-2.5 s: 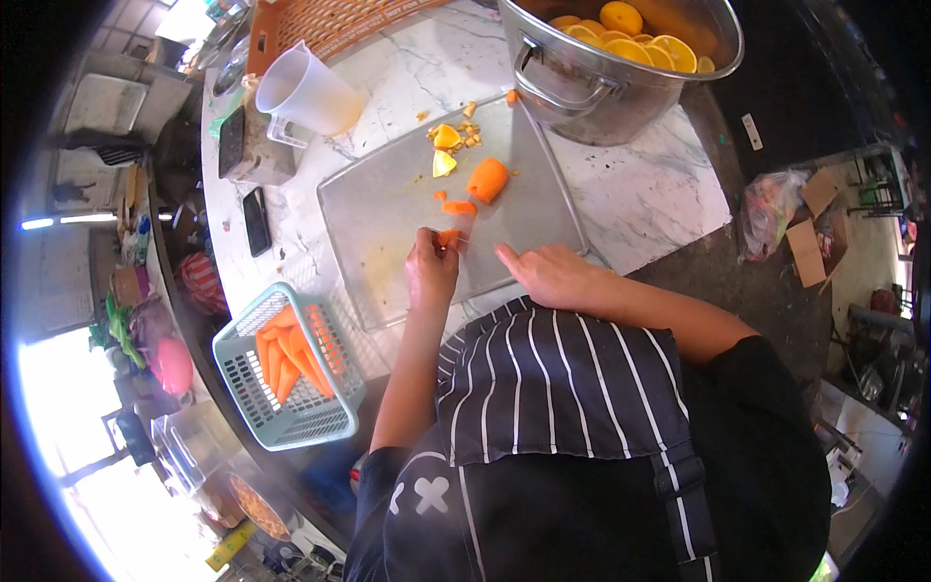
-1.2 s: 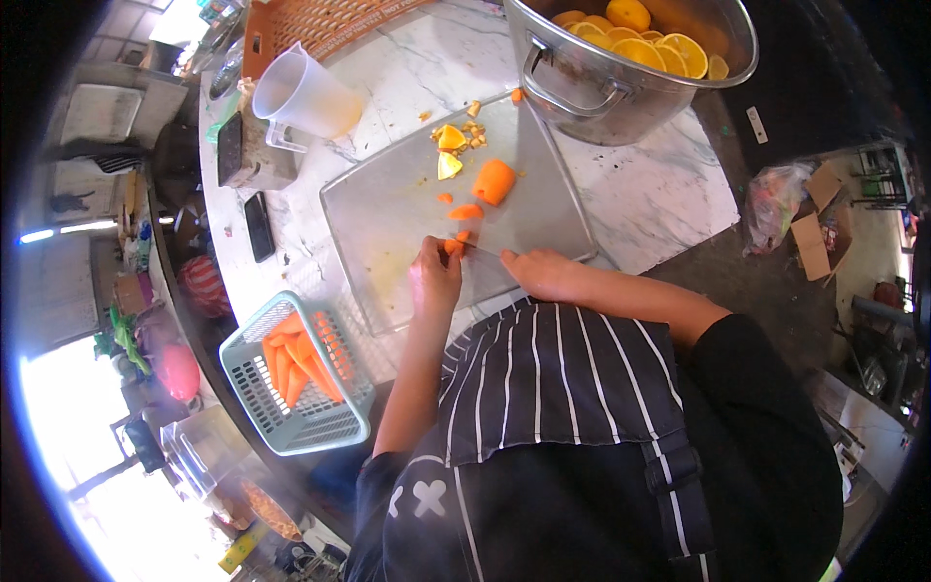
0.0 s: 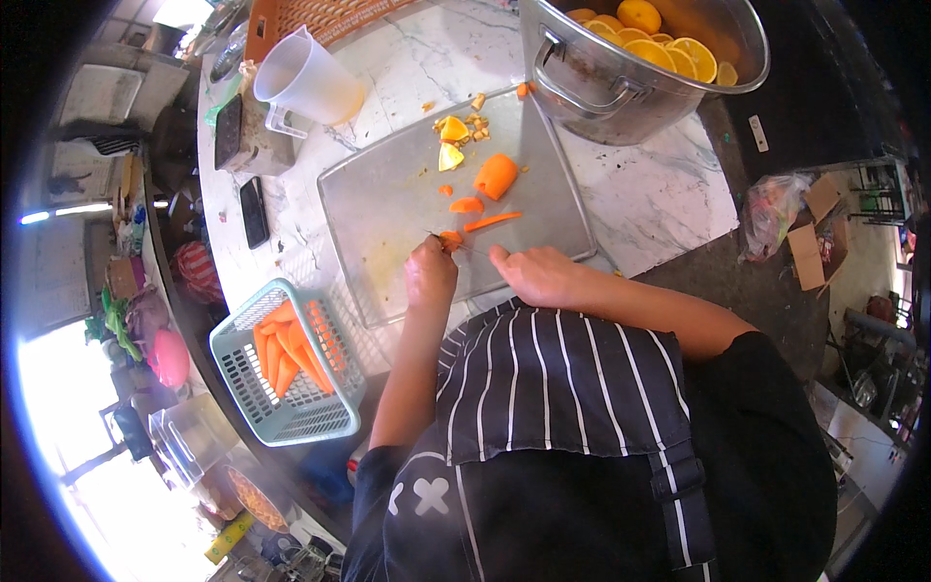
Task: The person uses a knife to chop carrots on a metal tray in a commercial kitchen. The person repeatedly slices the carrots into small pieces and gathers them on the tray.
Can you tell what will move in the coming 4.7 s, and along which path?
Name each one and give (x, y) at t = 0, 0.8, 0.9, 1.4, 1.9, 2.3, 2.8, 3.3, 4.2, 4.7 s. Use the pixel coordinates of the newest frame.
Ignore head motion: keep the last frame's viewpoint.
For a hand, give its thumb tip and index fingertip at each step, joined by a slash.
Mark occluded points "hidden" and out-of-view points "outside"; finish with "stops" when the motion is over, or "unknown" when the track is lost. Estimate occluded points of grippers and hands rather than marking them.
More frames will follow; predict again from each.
black-handled kitchen knife: (477, 249) (482, 250) (482, 251) (527, 248) (526, 256) (478, 290) (537, 272) (537, 265) (497, 251) (492, 248)
small carrot slab: (451, 240) (446, 240) (449, 238) (452, 251) (507, 226) stops
flat carrot slab: (467, 205) (467, 205) (467, 205) (467, 205) (467, 206) (388, 256) (475, 261) (467, 237) stops
left hand: (447, 245)/(443, 249) (453, 243)/(445, 241) (451, 241)/(445, 236) (448, 269)/(438, 261) (462, 217)/(459, 194) (379, 252)/(375, 251) (468, 252)/(461, 255) (458, 235)/(452, 227) (458, 245)/(450, 247) (459, 247)/(451, 246)
right hand: (518, 273)/(509, 259) (517, 274)/(511, 262) (520, 276)/(510, 261) (562, 268)/(556, 260) (572, 273)/(565, 266) (513, 284)/(510, 281) (584, 263)/(572, 259) (564, 265)/(570, 268) (537, 271)/(525, 252) (529, 269)/(523, 255)

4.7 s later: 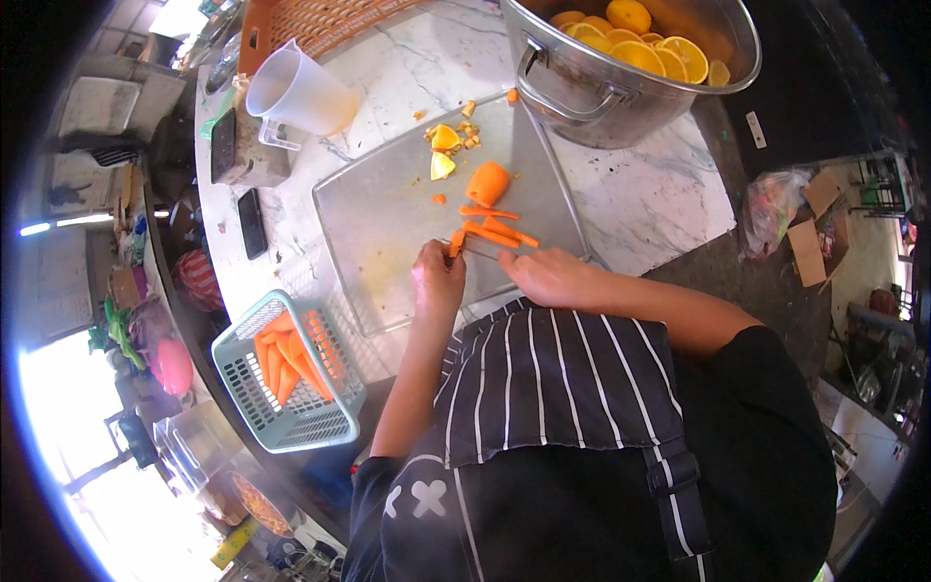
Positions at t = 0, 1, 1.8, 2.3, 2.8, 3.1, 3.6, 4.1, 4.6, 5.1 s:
black-handled kitchen knife: (486, 256) (484, 260) (478, 261) (482, 257) (523, 258) (596, 237) (506, 284) (519, 236) (477, 253) (474, 255)
small carrot slab: (500, 233) (500, 233) (500, 233) (500, 233) (500, 233) (500, 233) (500, 233) (516, 205) stops
flat carrot slab: (457, 243) (451, 248) (453, 246) (459, 243) (443, 235) (470, 240) (478, 255) (496, 220) stops
thick carrot chunk: (487, 183) (487, 183) (487, 183) (487, 183) (487, 183) (487, 183) (468, 172) (406, 257) (452, 253) (444, 238)
left hand: (454, 256)/(446, 255) (451, 257)/(441, 259) (448, 257)/(442, 257) (460, 252)/(454, 243) (447, 253)/(446, 240) (500, 263)/(501, 243) (480, 182)/(451, 156) (419, 264)/(393, 242) (466, 270)/(443, 236) (419, 217)/(409, 195)
right hand: (524, 276)/(517, 263) (531, 281)/(511, 258) (517, 280)/(505, 262) (514, 272)/(509, 261) (555, 272)/(550, 270) (625, 268)/(623, 255) (542, 291)/(538, 285) (546, 254)/(549, 249) (510, 276)/(502, 262) (500, 275)/(492, 261)

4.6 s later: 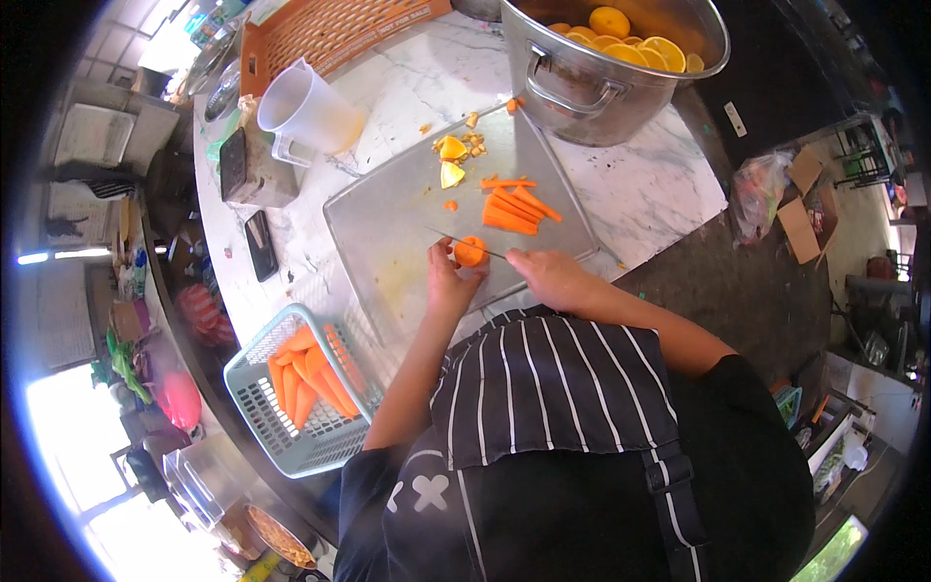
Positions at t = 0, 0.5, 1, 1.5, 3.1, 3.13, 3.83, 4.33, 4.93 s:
black-handled kitchen knife: (492, 253) (488, 256) (488, 260) (498, 270) (507, 271) (506, 271) (494, 267) (514, 265) (523, 264)
thick carrot chunk: (470, 252) (468, 228) stops
left hand: (480, 273)/(455, 242) (433, 222)/(421, 203) (446, 226)/(441, 207) (460, 242)/(449, 215) (471, 274)/(452, 256) (470, 274)/(451, 256) (468, 273)/(454, 255) (464, 269)/(451, 255) (462, 275)/(444, 270)
right hand: (525, 272)/(516, 259) (515, 273)/(506, 260) (521, 278)/(512, 265) (525, 277)/(520, 269) (548, 295)/(545, 282) (548, 295)/(544, 282) (524, 284)/(517, 274) (549, 297)/(549, 282) (564, 292)/(563, 282)

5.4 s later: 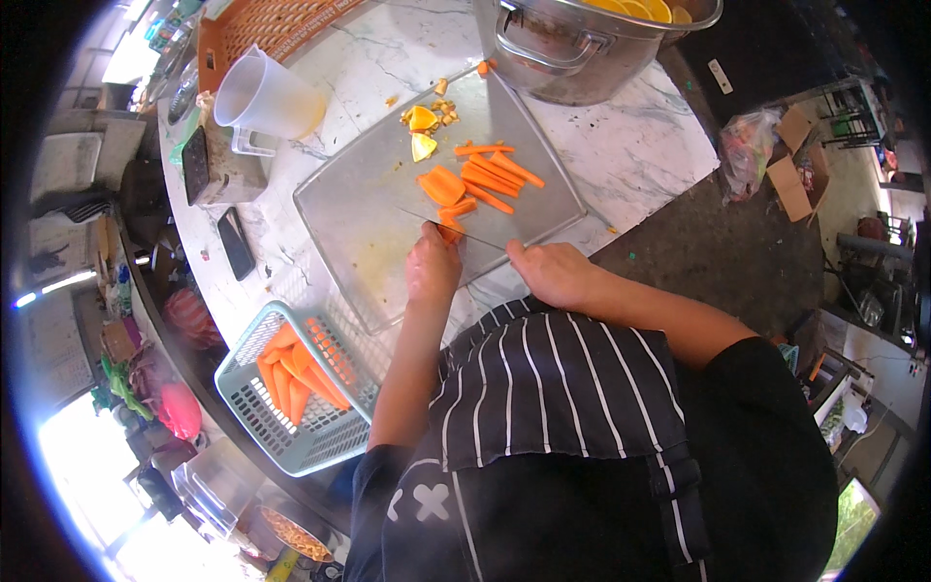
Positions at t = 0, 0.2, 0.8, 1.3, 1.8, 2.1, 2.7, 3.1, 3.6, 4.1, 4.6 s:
black-handled kitchen knife: (483, 242) (484, 243) (474, 236) (476, 242) (471, 245) (472, 240) (478, 242) (518, 236) (486, 256) (491, 211) (493, 221)
thick carrot chunk: (442, 185) (442, 185) (442, 185) (442, 185) (442, 185) (442, 185) (442, 185) (442, 185) (446, 171) (439, 234) (459, 253)
halved carrot piece: (449, 228) (448, 226) (423, 237) (446, 226) (436, 229) (436, 228) (440, 234) (448, 234) (472, 192) stops
left hand: (453, 241)/(435, 235) (453, 240)/(437, 236) (432, 245)/(418, 235) (443, 239)/(435, 236) (436, 241)/(432, 243) (442, 238)/(436, 244) (446, 238)/(431, 228) (437, 227)/(424, 221) (448, 188)/(424, 172) (428, 234)/(416, 224) (457, 252)/(442, 224)
right hand: (521, 268)/(524, 256) (525, 268)/(523, 256) (506, 255)/(506, 246) (523, 269)/(520, 255) (519, 269)/(513, 256) (518, 264)/(513, 252) (510, 257)/(508, 251) (572, 263)/(570, 252) (527, 268)/(528, 261) (535, 242)/(539, 233) (536, 257)/(543, 248)

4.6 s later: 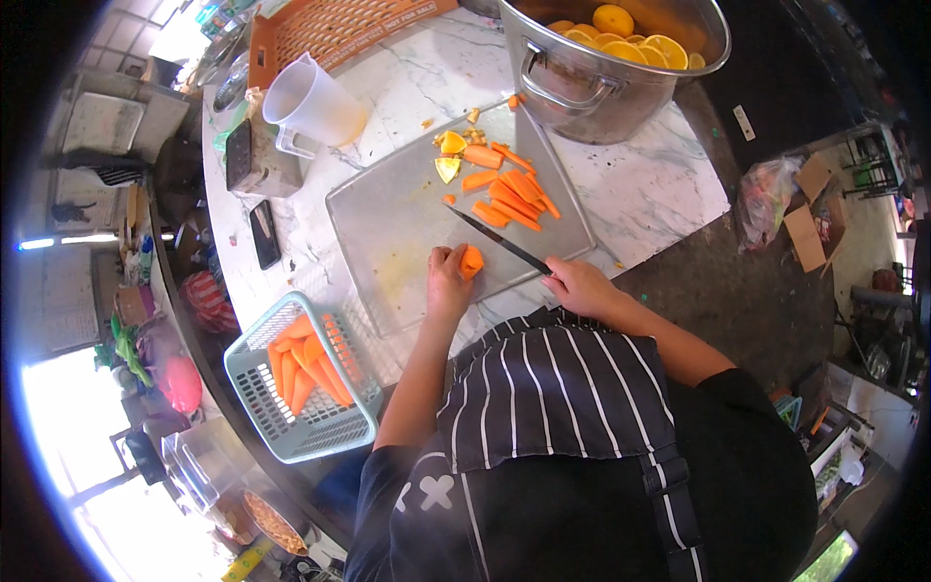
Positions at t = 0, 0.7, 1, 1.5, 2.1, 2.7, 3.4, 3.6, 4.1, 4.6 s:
black-handled kitchen knife: (509, 244) (507, 247) (496, 250) (491, 240) (479, 242) (491, 220) (481, 212) (478, 209) (483, 231) (455, 235)
thick carrot chunk: (470, 262) (444, 228) (429, 216) (418, 194) (423, 201) (431, 194) (422, 199) (416, 199) (403, 213) (404, 207)
left hand: (473, 270)/(462, 242) (443, 235)/(439, 209) (425, 218)/(420, 193) (432, 200)/(419, 184) (438, 199)/(432, 183) (438, 202)/(430, 186) (437, 211)/(433, 196) (432, 212)/(431, 202) (419, 222)/(412, 204) (420, 211)/(409, 191)
right hand: (545, 282)/(553, 274) (550, 277)/(539, 255) (546, 278)/(536, 261) (543, 280)/(530, 255) (527, 278)/(513, 255) (531, 253)/(526, 227) (531, 237)/(515, 209) (526, 228)/(506, 200) (499, 243)/(494, 233) (496, 264)/(486, 249)

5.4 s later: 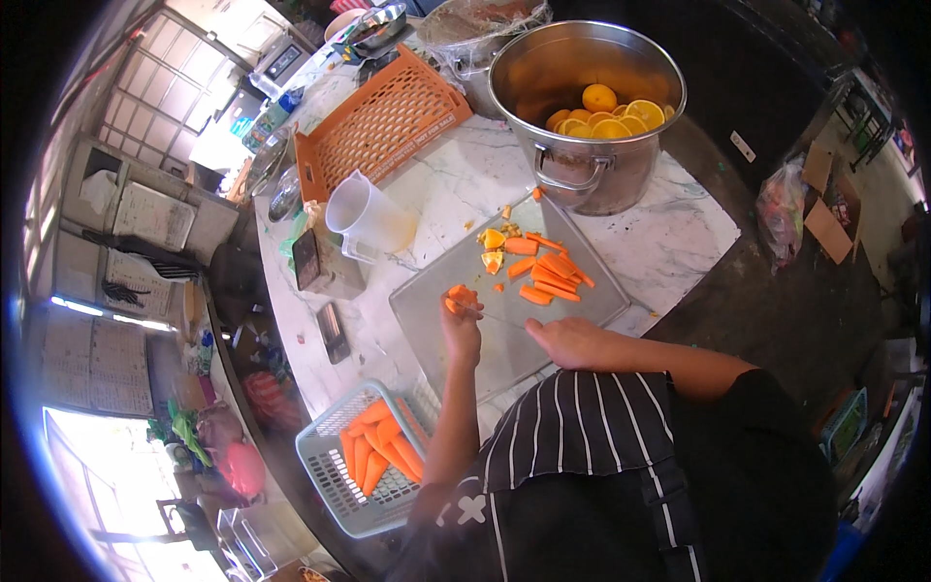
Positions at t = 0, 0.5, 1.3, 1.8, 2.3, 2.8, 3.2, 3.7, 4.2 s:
black-handled kitchen knife: (509, 322) (505, 320) (509, 309) (512, 322) (511, 314) (509, 318) (502, 318) (497, 305) (506, 306)
thick carrot chunk: (460, 298) (462, 298) (466, 307) (467, 310) (467, 312) (460, 319) (455, 317) (446, 317) (455, 322)
left hand: (473, 305)/(462, 288) (474, 310)/(467, 292) (478, 312)/(479, 302) (478, 320)/(475, 310) (481, 321)/(477, 315) (473, 325)/(475, 322) (469, 322)/(470, 319) (458, 322)/(455, 318) (466, 326)/(458, 312)
right hand: (548, 341)/(543, 332) (549, 337)/(544, 328) (548, 324)/(543, 316) (552, 338)/(548, 333) (551, 324)/(548, 315) (548, 325)/(541, 312) (541, 323)/(535, 317) (532, 317)/(529, 312) (527, 315)/(530, 314)

